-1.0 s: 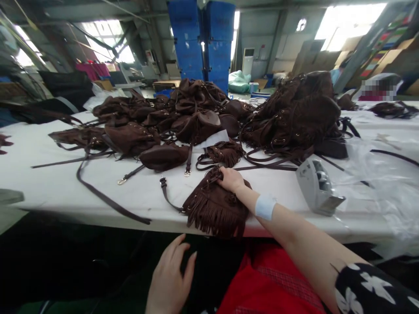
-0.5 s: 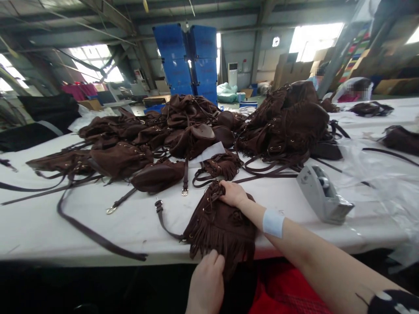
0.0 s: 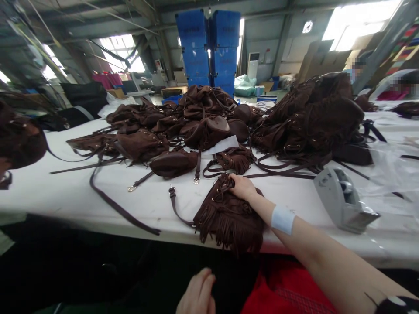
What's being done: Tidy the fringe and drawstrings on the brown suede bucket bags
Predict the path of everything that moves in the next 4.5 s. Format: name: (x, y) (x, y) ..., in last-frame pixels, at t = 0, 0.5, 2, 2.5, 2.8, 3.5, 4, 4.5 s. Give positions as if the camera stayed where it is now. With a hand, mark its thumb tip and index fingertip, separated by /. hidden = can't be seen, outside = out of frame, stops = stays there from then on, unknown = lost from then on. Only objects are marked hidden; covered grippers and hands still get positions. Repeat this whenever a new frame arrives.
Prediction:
left hand: (202, 282)/(213, 266) (203, 248)/(211, 250) (201, 244)/(209, 231) (209, 239)/(215, 239) (202, 278)/(209, 279) (202, 256)/(207, 255) (207, 264)/(213, 246) (204, 248)/(211, 252)

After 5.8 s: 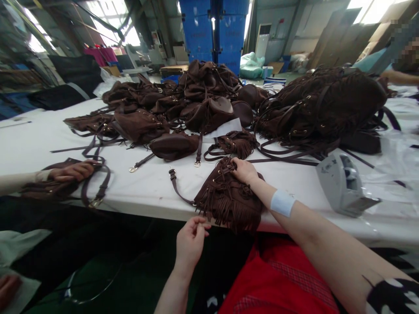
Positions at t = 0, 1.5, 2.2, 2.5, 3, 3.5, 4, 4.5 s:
left hand: (202, 224)/(204, 221) (196, 230)/(196, 225) (219, 216)/(226, 214) (210, 228)/(215, 231) (212, 294)/(217, 274) (226, 212)/(231, 209) (211, 257)/(214, 268) (231, 212)/(237, 205)

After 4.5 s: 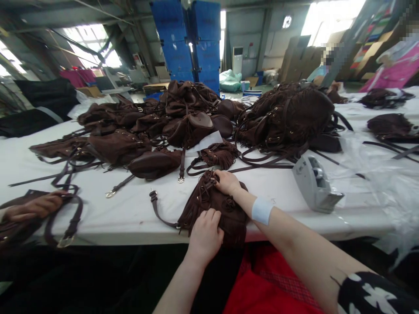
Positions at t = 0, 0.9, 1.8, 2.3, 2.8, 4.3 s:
brown suede fringed bucket bag: (215, 209) (210, 220) (214, 215) stops
left hand: (216, 228)/(222, 219) (213, 200)/(211, 187) (216, 193)/(207, 185) stops
right hand: (212, 180)/(215, 177) (214, 185)/(211, 181) outside/(252, 312) (232, 240)/(229, 235) (248, 276)/(240, 264) (237, 235)/(232, 223)

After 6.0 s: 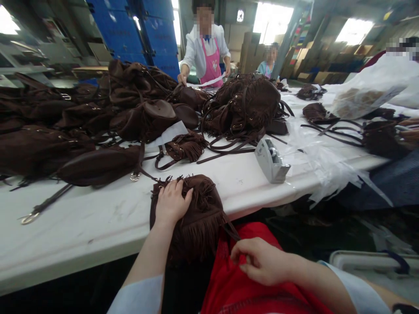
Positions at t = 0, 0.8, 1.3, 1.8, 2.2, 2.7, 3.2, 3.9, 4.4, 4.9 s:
left hand: (190, 190)/(182, 180) (192, 188)/(184, 180) (191, 188)/(184, 180) (191, 188)/(184, 180) (191, 188)/(183, 180) (191, 187)/(184, 180) (191, 188)/(183, 180) (190, 188)/(183, 181) (190, 188)/(183, 181) (165, 216)/(146, 205)
right hand: (245, 269)/(234, 264) (235, 249)/(229, 231) (238, 228)/(226, 225) (242, 234)/(226, 218) (247, 250)/(243, 252) (247, 244)/(247, 247) (236, 221)/(232, 223) (208, 254)/(201, 231) (239, 270)/(235, 264) (200, 202)/(193, 202)

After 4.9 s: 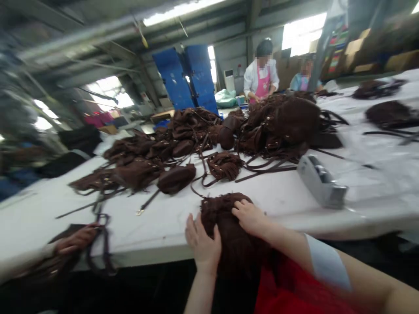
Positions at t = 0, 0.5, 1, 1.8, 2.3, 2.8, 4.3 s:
brown suede fringed bucket bag: (232, 232) (248, 247) (238, 224) (234, 223) (226, 227) (235, 230) (245, 229)
left hand: (215, 224)/(201, 213) (221, 238)/(215, 227) (235, 204)/(226, 193) (231, 204)/(225, 193) (231, 200)/(224, 190) unknown

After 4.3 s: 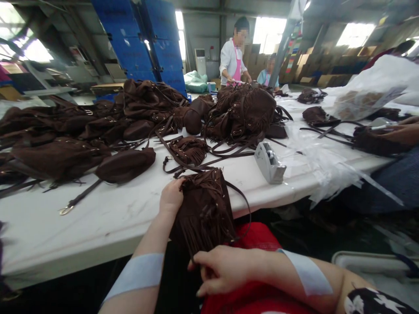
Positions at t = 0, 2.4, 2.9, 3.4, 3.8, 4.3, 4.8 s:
brown suede fringed bucket bag: (203, 212) (188, 199) (193, 200) (193, 201) (189, 203) (190, 211) (197, 222)
left hand: (178, 188)/(185, 180) (188, 183)/(181, 174) (189, 185)/(182, 177) (188, 185)/(182, 177) (188, 186)/(183, 177) (192, 196)/(191, 189) (169, 267)/(181, 265)
right hand: (201, 291)/(194, 269) (193, 220)/(192, 209) (196, 255)/(192, 247) (202, 266)/(205, 263) (197, 217)/(198, 209) (206, 218)/(200, 212) (212, 197)/(212, 199)

